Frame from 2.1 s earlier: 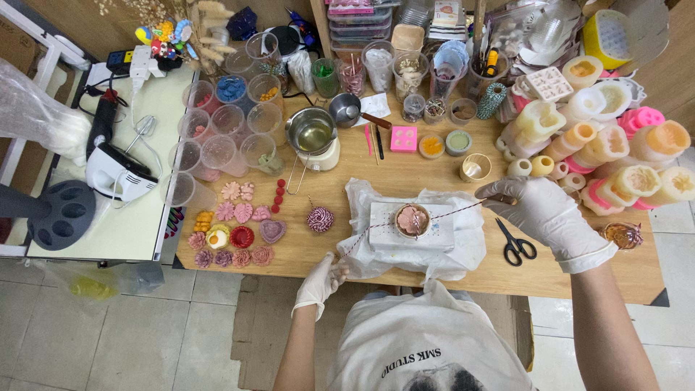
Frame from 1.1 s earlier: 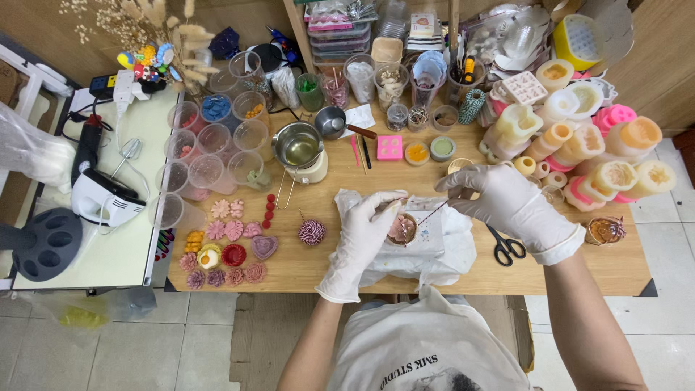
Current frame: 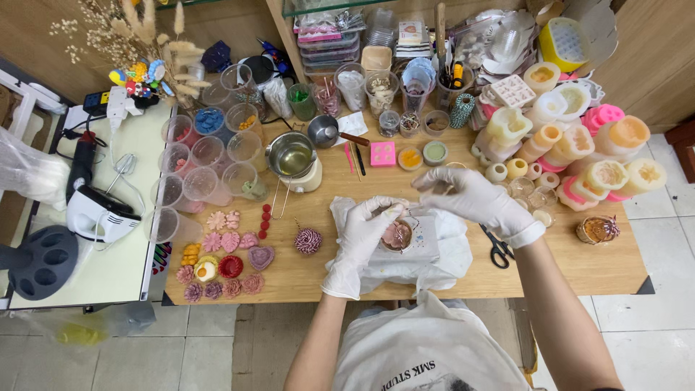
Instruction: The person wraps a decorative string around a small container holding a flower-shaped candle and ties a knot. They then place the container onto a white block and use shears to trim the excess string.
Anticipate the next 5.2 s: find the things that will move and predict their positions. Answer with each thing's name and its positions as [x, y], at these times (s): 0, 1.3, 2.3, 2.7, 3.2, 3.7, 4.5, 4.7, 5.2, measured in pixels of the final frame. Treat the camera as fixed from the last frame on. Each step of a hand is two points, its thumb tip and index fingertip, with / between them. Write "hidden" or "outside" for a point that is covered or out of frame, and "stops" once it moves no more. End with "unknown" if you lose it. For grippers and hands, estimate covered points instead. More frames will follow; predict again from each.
length of red and white string: [410, 215] [405, 214] [398, 220] [399, 221] [401, 224] [401, 218] [399, 223] stops
left hand: [397, 210]/[402, 205] [401, 216]/[407, 209] [406, 223]/[402, 215] [401, 225]/[399, 216] [397, 229]/[394, 221] [392, 228]/[392, 222] [386, 250]/[382, 248] [380, 258]/[374, 255] [376, 253]/[367, 251]
right hand: [424, 204]/[418, 189] [410, 216]/[400, 188] [416, 243]/[396, 199] [398, 256]/[390, 216] [398, 249]/[398, 210] [411, 206]/[398, 193] [415, 198]/[413, 200] [420, 196]/[417, 195] [428, 190]/[425, 189]

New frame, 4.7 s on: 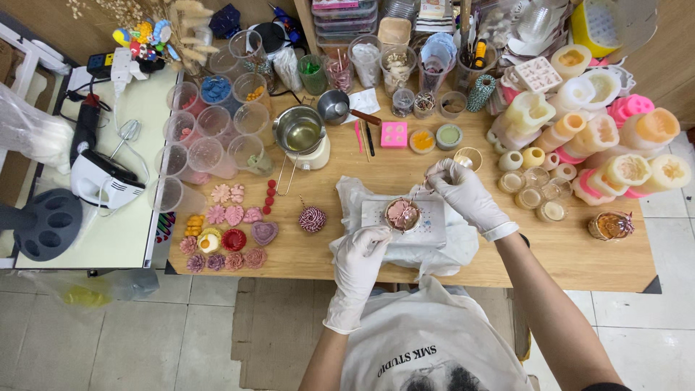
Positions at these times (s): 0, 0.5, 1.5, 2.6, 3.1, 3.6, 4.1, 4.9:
length of red and white string: [408, 207] [406, 207] [398, 212] [401, 219] [404, 222] [404, 224] [393, 218] [398, 222]
left hand: [388, 241]/[382, 238] [384, 235]/[375, 233] [411, 250]/[379, 216] [395, 249]/[382, 201] [404, 244]/[385, 200] [414, 240]/[385, 193] [402, 236]/[384, 198] [403, 238]/[389, 202]
right hand: [432, 179]/[429, 178] [440, 173]/[438, 172] [407, 236]/[398, 189] [414, 242]/[404, 200] [403, 246]/[403, 202] [419, 237]/[412, 196] [413, 230]/[409, 223] [426, 222]/[425, 207]

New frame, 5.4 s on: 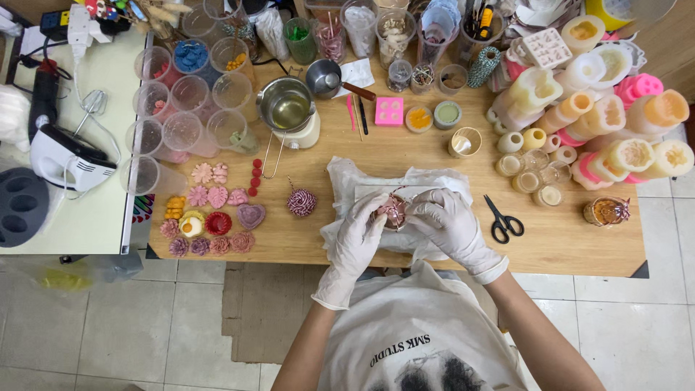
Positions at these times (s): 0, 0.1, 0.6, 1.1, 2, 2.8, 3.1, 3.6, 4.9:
length of red and white string: [394, 206] [395, 205] [393, 208] [396, 218] [399, 223] [400, 225] [399, 224] [395, 220] [395, 207]
left hand: [387, 216]/[382, 195] [384, 214]/[381, 198] [393, 228]/[374, 195] [390, 232]/[382, 202] [391, 242]/[382, 198] [388, 243]/[386, 206] [389, 242]/[386, 205] [386, 236]/[380, 199] [382, 207]/[379, 201]
right hand: [412, 225]/[412, 212] [411, 221]/[413, 209] [412, 213]/[399, 185] [406, 207]/[393, 201] [399, 193]/[393, 194] [400, 193]/[402, 194] [407, 194]/[404, 195] [402, 198]/[399, 192] [414, 214]/[417, 209]

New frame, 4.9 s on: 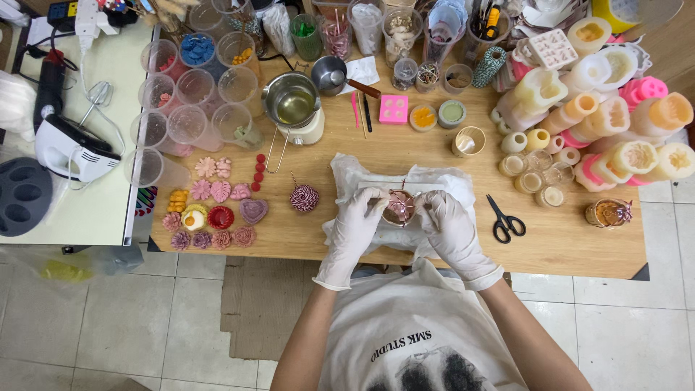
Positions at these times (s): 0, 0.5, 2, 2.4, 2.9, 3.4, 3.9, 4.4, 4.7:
left hand: [386, 202]/[383, 196] [388, 199]/[382, 192] [392, 224]/[382, 196] [395, 231]/[387, 197] [400, 229]/[391, 206] [380, 212]/[377, 194] [390, 208]/[385, 202] [383, 207]/[380, 199] [384, 206]/[379, 202]
right hand: [418, 210]/[421, 205] [417, 202]/[418, 194] [414, 232]/[416, 198] [412, 234]/[417, 208] [407, 233]/[416, 207] [422, 219]/[430, 201] [416, 224]/[421, 217] [428, 217]/[426, 196] [430, 216]/[430, 207]

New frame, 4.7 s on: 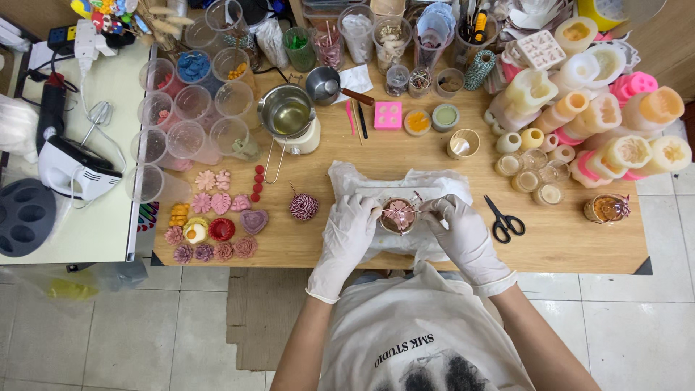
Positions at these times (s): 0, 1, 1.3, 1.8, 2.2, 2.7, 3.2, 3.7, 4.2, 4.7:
left hand: [379, 212]/[374, 208] [387, 204]/[391, 197] [386, 203]/[390, 199] [387, 207]/[389, 198] [383, 214]/[381, 204] [389, 214]/[388, 199] [392, 208]/[389, 195] [394, 201]/[391, 194] [388, 201]/[385, 196] [392, 213]/[381, 206]
right hand: [426, 220]/[425, 210] [420, 203]/[416, 191] [425, 199]/[422, 191] [423, 209]/[418, 200] [395, 234]/[404, 196] [405, 226]/[408, 202] [413, 224]/[410, 204] [419, 215]/[417, 199] [420, 226]/[423, 221] [421, 214]/[419, 201]

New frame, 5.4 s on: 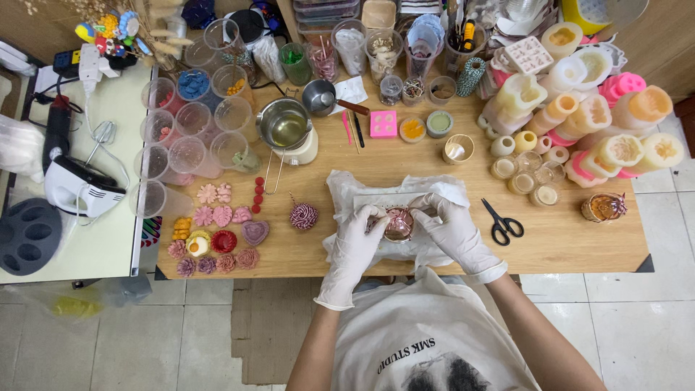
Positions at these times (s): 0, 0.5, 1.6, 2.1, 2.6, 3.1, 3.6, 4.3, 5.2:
left hand: [388, 220]/[380, 217] [404, 242]/[383, 213] [390, 222]/[385, 213] [388, 220]/[383, 213] [386, 221]/[382, 214] [388, 221]/[379, 210] [385, 229]/[378, 225] [389, 216]/[390, 209] [389, 213]/[389, 204]
right hand: [415, 216]/[414, 210] [406, 246]/[403, 204] [418, 226]/[418, 215] [418, 220]/[419, 212] [419, 221]/[420, 214] [415, 216]/[414, 212] [414, 210]/[415, 203] [414, 208]/[413, 195] [399, 208]/[394, 194]

